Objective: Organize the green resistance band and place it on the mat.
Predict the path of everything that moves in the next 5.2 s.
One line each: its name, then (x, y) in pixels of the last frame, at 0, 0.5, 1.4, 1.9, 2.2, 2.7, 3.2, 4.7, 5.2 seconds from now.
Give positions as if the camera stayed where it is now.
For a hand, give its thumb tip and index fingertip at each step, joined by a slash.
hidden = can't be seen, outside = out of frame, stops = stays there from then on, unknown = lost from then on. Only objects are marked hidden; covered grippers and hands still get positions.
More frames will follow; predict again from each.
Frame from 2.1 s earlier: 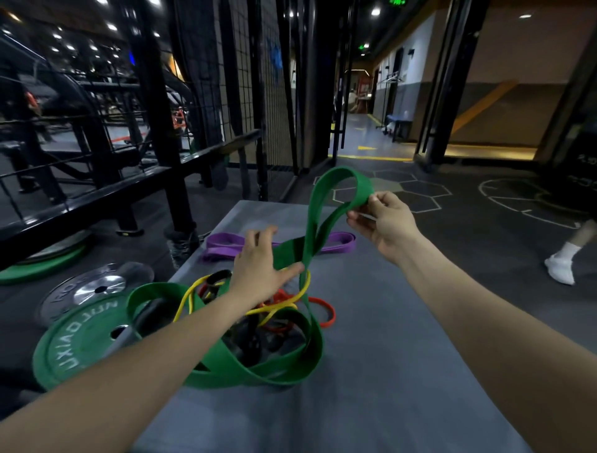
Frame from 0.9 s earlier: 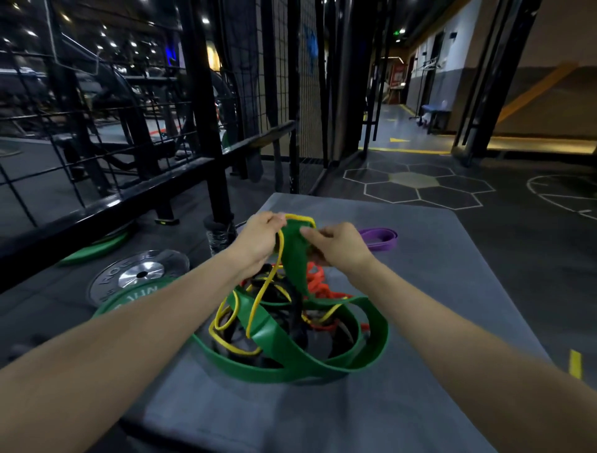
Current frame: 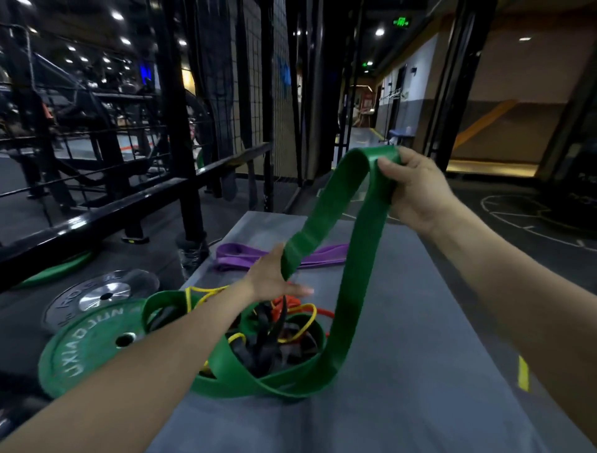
green resistance band: (340, 285) (360, 289) (274, 277) (309, 275) (319, 230) (322, 221) (318, 305) (328, 296) (342, 292)
black resistance band: (269, 341) (269, 341) (269, 341) (269, 341) (271, 331) (234, 311) (246, 325) (283, 327) (278, 331)
left hand: (323, 290)/(296, 251) (332, 323)/(326, 326) (300, 215)/(300, 209) (308, 281)/(281, 223) (329, 305)/(296, 241) (254, 232)/(253, 215) (282, 255)/(288, 238) (307, 284)/(282, 269) (276, 345)/(253, 334)
right hand: (376, 163)/(374, 159) (411, 163)/(411, 162) (322, 228)/(338, 213) (323, 191)/(310, 190) (343, 149)/(342, 146) (373, 232)/(373, 230) (332, 340)/(340, 298) (307, 232)/(307, 238) (345, 208)/(342, 208)

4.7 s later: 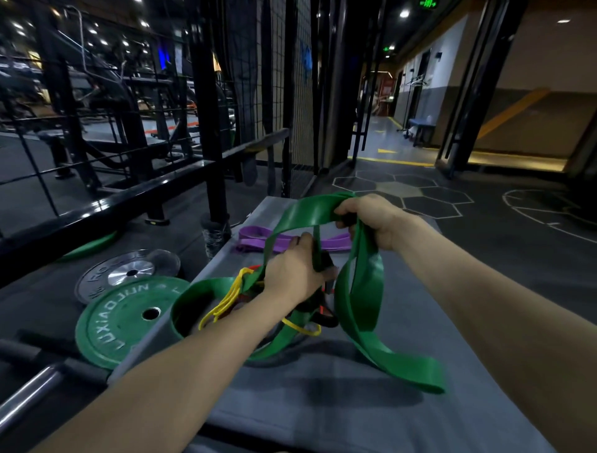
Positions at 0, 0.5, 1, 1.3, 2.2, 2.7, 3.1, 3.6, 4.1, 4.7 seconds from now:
green resistance band: (354, 276) (367, 272) (375, 283) (392, 288) (356, 294) (362, 274) (368, 276) (382, 279) (381, 274) (399, 324)
thin yellow resistance band: (231, 299) (231, 299) (231, 299) (231, 299) (266, 310) (282, 292) (287, 298) (287, 299) (260, 303) (259, 312)
black resistance band: (315, 299) (307, 305) (304, 374) (317, 369) (301, 347) (301, 347) (301, 347) (304, 340) (306, 341) (301, 338)
left hand: (334, 263)/(309, 248) (302, 319)/(279, 308) (334, 287)/(300, 240) (338, 294)/(332, 282) (281, 284)/(262, 268) (245, 284)/(253, 276) (283, 286)/(267, 281) (296, 288)/(272, 289) (308, 312)/(292, 296) (237, 293)/(248, 291)
right hand: (337, 213)/(336, 219) (375, 191)/(371, 191) (390, 197)/(385, 200) (432, 222)/(429, 229) (324, 259)/(327, 248) (354, 217)/(354, 206) (361, 222)/(362, 207) (377, 225)/(381, 210) (372, 220)/(378, 207) (419, 308)/(434, 294)

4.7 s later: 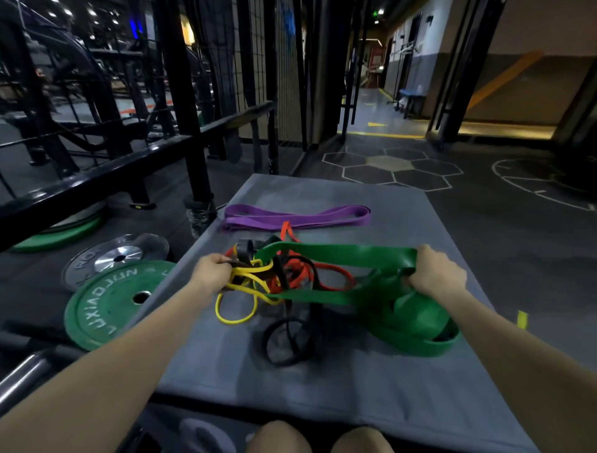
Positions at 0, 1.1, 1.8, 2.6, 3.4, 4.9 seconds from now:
green resistance band: (387, 294) (382, 289) (376, 284) (368, 285) (369, 293) (380, 316)
thin yellow resistance band: (244, 290) (247, 292) (245, 288) (229, 268) (248, 297) (248, 297)
black resistance band: (289, 313) (288, 312) (296, 303) (310, 273) (298, 275) (243, 266)
left hand: (222, 273)/(233, 270) (243, 294)/(222, 259) (252, 270)/(256, 256) (208, 246)/(199, 231) (309, 221)/(269, 215) (308, 289)/(303, 256)
right hand: (407, 278)/(422, 263) (303, 283)/(303, 260) (306, 265)/(306, 251) (338, 251)/(330, 236) (330, 240)/(320, 226) (380, 258)/(371, 257)

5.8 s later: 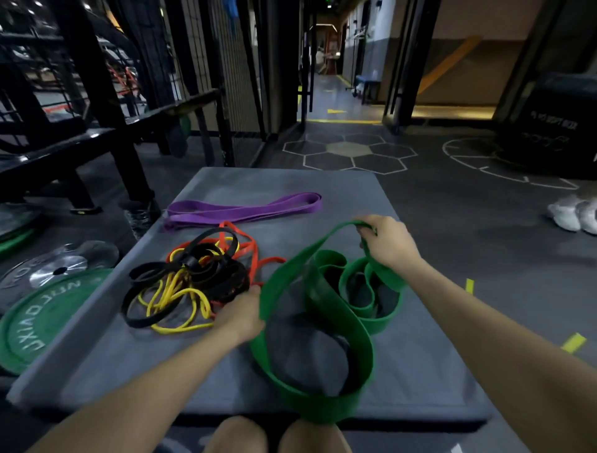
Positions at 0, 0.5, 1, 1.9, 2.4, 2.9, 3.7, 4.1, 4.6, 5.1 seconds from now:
green resistance band: (331, 304) (326, 297) (335, 308) (322, 187) (310, 191) (296, 200) (229, 146) (263, 100) (329, 119) (317, 154)
left hand: (265, 319)/(257, 297) (243, 256)/(246, 254) (329, 268)/(308, 267) (335, 62)/(335, 58) (297, 19)/(326, 53) (297, 63)/(301, 52) outside outside (182, 98)/(194, 125) (312, 52)/(289, 34)
right hand: (362, 224)/(351, 218) (360, 283)/(347, 276) (379, 279)/(360, 274) (358, 112)/(362, 98) outside outside (228, 172)/(222, 162) (252, 77)/(264, 83) outside outside

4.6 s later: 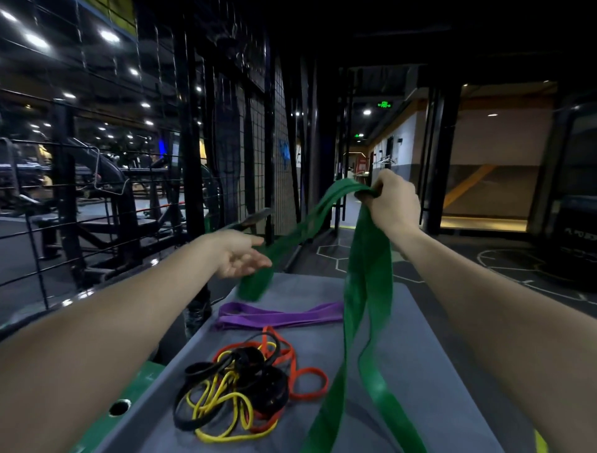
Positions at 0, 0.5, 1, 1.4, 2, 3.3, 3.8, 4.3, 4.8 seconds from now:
green resistance band: (364, 262) (356, 288) (314, 309) (320, 282) (355, 278) (333, 332) (270, 340) (244, 367) (250, 359)
left hand: (263, 243)/(267, 260) (352, 226)/(337, 211) (305, 185)/(314, 186) (278, 181)/(275, 192) (339, 259)/(335, 240) (357, 269)/(347, 253) (263, 276)/(258, 273) (230, 304)/(221, 303) (225, 301)/(215, 296)
right hand: (364, 192)/(375, 192) (353, 198)/(364, 195) (319, 283)/(314, 270) (333, 266)/(334, 264) (390, 168)/(399, 164) (348, 213)/(346, 209) (349, 367)/(346, 355) (336, 382)/(341, 383) (343, 382)/(337, 377)

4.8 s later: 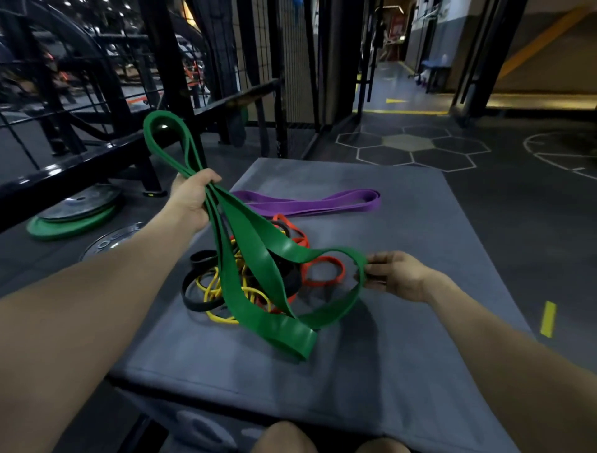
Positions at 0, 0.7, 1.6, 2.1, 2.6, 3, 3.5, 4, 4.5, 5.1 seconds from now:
green resistance band: (257, 248) (257, 232) (331, 236) (383, 225) (419, 210) (420, 189) (416, 137) (414, 170) (407, 159) (415, 158)
left hand: (219, 182)/(207, 176) (225, 151)/(213, 150) (344, 124)/(341, 108) (443, 140)/(433, 116) (412, 207)/(418, 165) (416, 165)/(401, 158) (421, 112)/(376, 96) (448, 139)/(420, 101) (399, 168)/(403, 133) (431, 188)/(415, 159)
right hand: (364, 270)/(356, 266) (405, 262)/(409, 252) (385, 50)/(364, 35) (442, 43)/(418, 10) (521, 36)/(502, 5) outside outside outside outside outside

